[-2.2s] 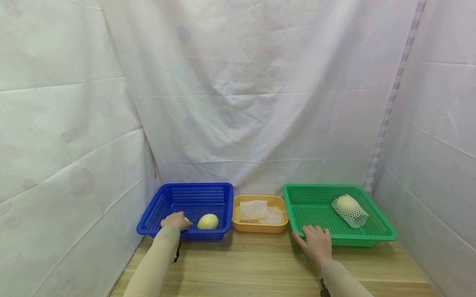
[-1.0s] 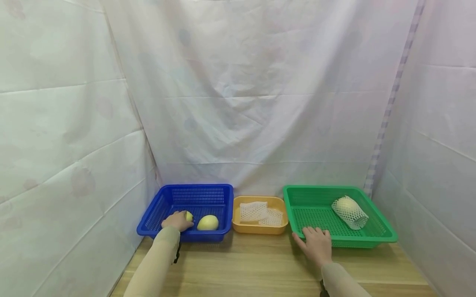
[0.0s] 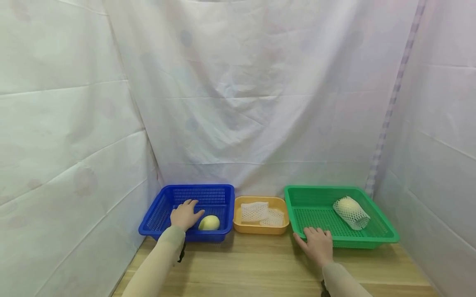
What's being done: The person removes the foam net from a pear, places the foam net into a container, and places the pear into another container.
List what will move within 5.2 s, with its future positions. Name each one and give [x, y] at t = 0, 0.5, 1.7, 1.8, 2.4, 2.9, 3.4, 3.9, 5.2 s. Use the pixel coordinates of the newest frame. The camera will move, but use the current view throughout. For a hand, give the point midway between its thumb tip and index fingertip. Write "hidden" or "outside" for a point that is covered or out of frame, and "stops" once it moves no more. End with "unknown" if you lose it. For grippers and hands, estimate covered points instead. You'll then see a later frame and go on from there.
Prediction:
white foam net: [352, 214] [352, 214] [352, 214] [352, 214] [352, 214] [352, 214] [352, 214] [343, 212] [345, 203]
left hand: [199, 208] [217, 211] [225, 235] stops
right hand: [300, 238] [300, 238] [300, 236] [300, 236] [301, 236] [303, 229] [322, 204] [342, 197] [341, 208]

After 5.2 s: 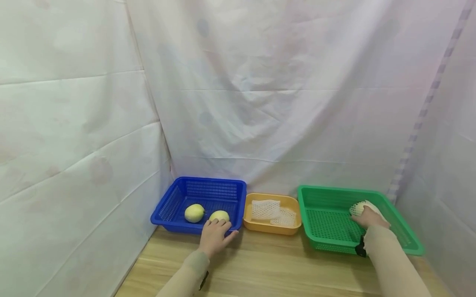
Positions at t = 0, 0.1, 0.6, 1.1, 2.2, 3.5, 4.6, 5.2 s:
pale yellow pear: [365, 211] [365, 211] [365, 211] [365, 211] [364, 214] [355, 218] [348, 220] [343, 220]
white foam net: [364, 210] [364, 209] [364, 210] [364, 210] [362, 215] [353, 220] [347, 222] [343, 222]
right hand: [359, 213] [359, 213] [359, 222] [361, 220] [362, 219] [354, 216] [349, 220] [345, 221]

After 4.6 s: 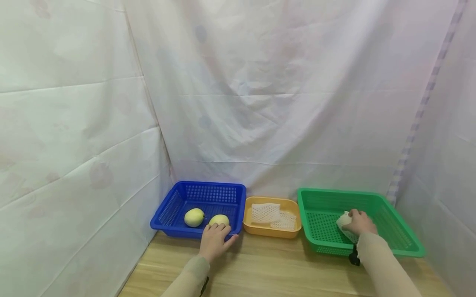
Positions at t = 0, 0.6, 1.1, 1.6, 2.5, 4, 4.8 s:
pale yellow pear: [348, 223] [343, 223] [341, 223] [340, 223] [343, 221] [337, 204] [327, 197]
white foam net: [347, 224] [343, 225] [340, 224] [339, 224] [341, 222] [334, 205] [324, 198]
right hand: [349, 223] [346, 223] [344, 225] [343, 225] [347, 223] [338, 207] [328, 198]

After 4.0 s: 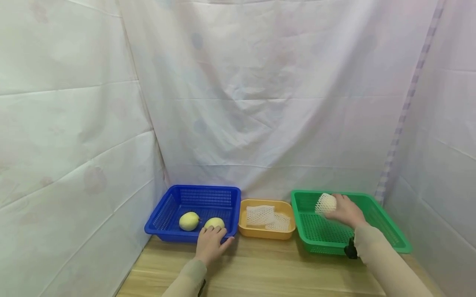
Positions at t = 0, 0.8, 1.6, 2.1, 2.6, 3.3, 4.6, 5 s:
pale yellow pear: [329, 205] [320, 198] [306, 197] [296, 199] [286, 207] [276, 224] [266, 258] [266, 263]
white foam net: [326, 205] [317, 199] [303, 197] [293, 199] [284, 207] [274, 225] [264, 259] [264, 264]
right hand: [330, 207] [320, 199] [305, 198] [296, 200] [285, 207] [275, 225] [266, 261] [266, 264]

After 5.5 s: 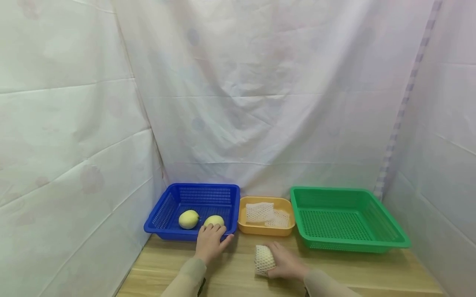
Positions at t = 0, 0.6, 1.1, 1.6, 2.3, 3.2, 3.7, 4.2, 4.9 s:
left hand: [229, 236] [230, 232] [244, 239] [253, 251] [257, 258] [262, 261] stops

